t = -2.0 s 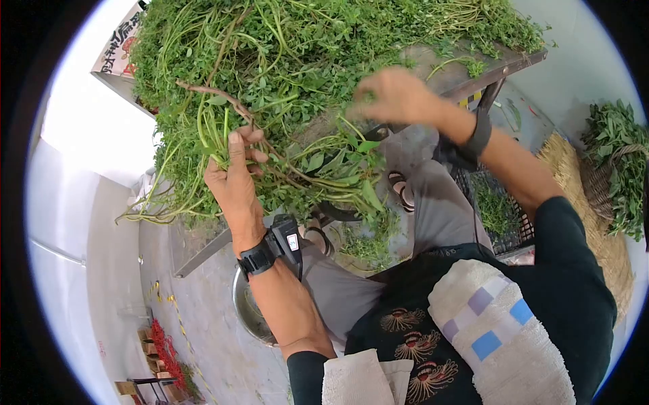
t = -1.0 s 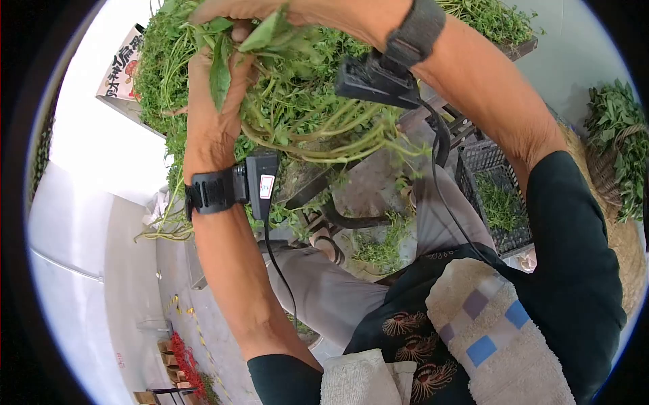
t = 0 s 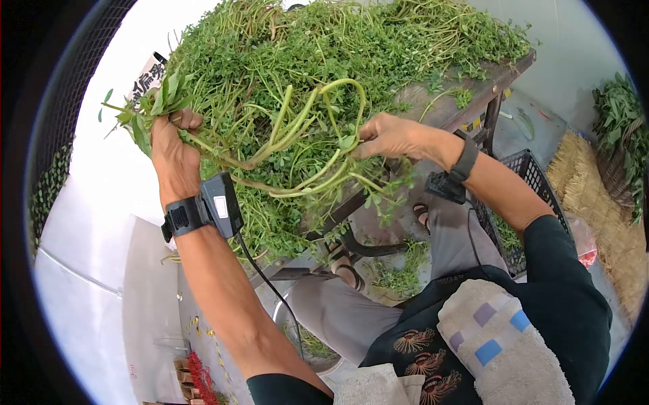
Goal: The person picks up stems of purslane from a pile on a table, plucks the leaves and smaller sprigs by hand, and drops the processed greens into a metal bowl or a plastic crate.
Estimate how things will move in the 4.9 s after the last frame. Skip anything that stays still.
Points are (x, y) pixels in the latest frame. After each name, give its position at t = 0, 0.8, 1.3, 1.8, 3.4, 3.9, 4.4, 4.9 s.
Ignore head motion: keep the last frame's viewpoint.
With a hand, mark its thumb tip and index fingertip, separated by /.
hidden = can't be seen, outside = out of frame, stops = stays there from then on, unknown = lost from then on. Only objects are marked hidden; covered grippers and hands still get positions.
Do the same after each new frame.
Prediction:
bunch of long purslane stems: (180, 124) (272, 135) (265, 137) (273, 137) hidden hidden (322, 209) (173, 279)
left hand: (164, 99)/(169, 106) (281, 114)/(292, 123) (282, 118)/(287, 121) (275, 119)/(282, 120) unknown
right hand: (352, 150)/(351, 149) (307, 115)/(319, 115) (324, 140)/(331, 135) (324, 113)/(327, 112) unknown

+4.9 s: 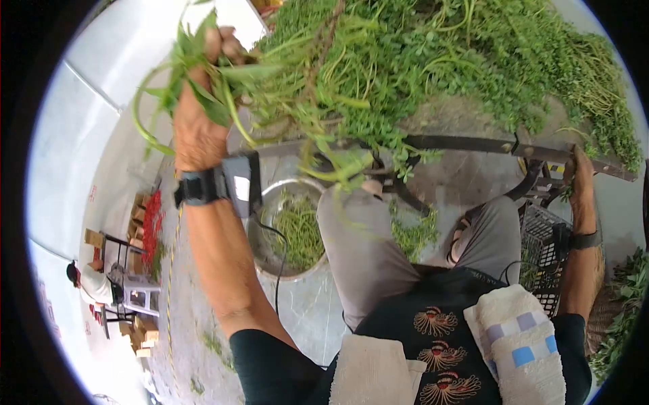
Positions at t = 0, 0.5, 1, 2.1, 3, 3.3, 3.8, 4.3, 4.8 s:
bunch of long purslane stems: (213, 76) (249, 89) (320, 149) (365, 130) (343, 132) (297, 134) (231, 150) (231, 187) (321, 220)
small purslane sprig: hidden hidden hidden (477, 177) (542, 131) (564, 245) hidden hidden hidden
left hand: (205, 38)/(227, 34) (254, 46)/(274, 67) (326, 107)/(346, 138) (360, 99)/(380, 116) (336, 90)/(344, 98) (276, 83)/(283, 103) (196, 88)/(200, 115) (220, 147)/(234, 112) (318, 218)/(333, 198)
right hand: (576, 145)/(568, 150) (513, 86)/(505, 94) (431, 26)/(420, 45) (429, 159)/(417, 125) (532, 140)/(536, 138) (557, 243)/(563, 241) (535, 206)/(535, 198) (495, 112)/(492, 97) (482, 76)/(451, 70)

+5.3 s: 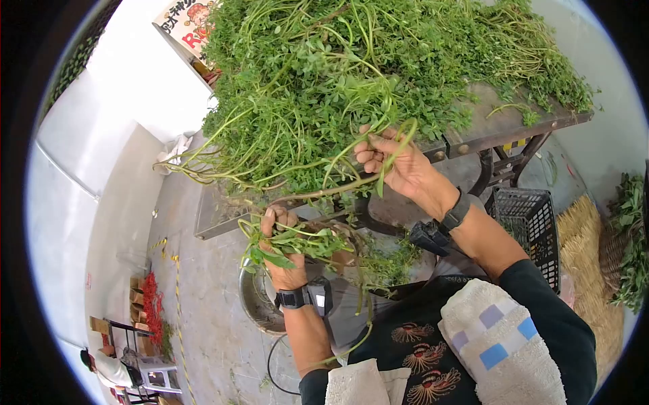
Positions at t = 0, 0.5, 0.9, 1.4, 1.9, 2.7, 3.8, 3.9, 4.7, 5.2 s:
bunch of long purslane stems: (289, 238) (326, 229) (329, 212) (332, 215) (330, 214) (281, 202) (173, 166) (174, 161) (157, 264) (264, 299)
handful of leafy purslane sprigs: hidden hidden hidden hidden hidden (468, 185) (419, 107) (407, 113) (462, 147) (485, 190)
left hand: (267, 219)/(273, 212) (335, 211)/(334, 183) (362, 207)/(352, 189) (345, 227)/(340, 216) (370, 199)/(365, 196) (326, 193)/(317, 181) (202, 138)/(205, 134) (208, 137)/(208, 135) (163, 241)/(164, 235) (245, 295)/(241, 295)
right hand: (373, 137)/(362, 133) (367, 177)/(353, 176) (355, 177)/(351, 161) (345, 195)/(359, 131) (391, 188)/(392, 179) (397, 145)/(381, 127) (344, 48)/(362, 51) (344, 34)/(369, 40) (443, 84)/(435, 90) (471, 135)/(466, 144)

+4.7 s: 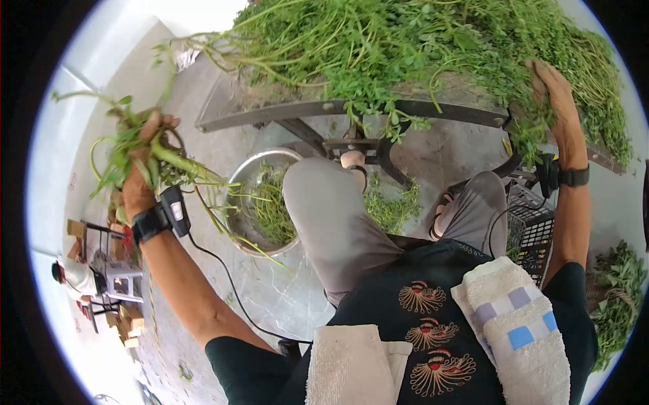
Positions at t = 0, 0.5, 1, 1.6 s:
bunch of long purslane stems: (142, 147) (259, 213) (259, 213) hidden
handful of leafy purslane sprigs: (530, 127) (528, 177) hidden hidden
left hand: (157, 118)/(162, 112) (234, 205)/(229, 204) (255, 179)/(257, 184) (312, 83)/(311, 89)
right hand: (538, 63)/(525, 64) (536, 121)/(527, 126) (499, 189)/(501, 179) (482, 205)/(490, 197)

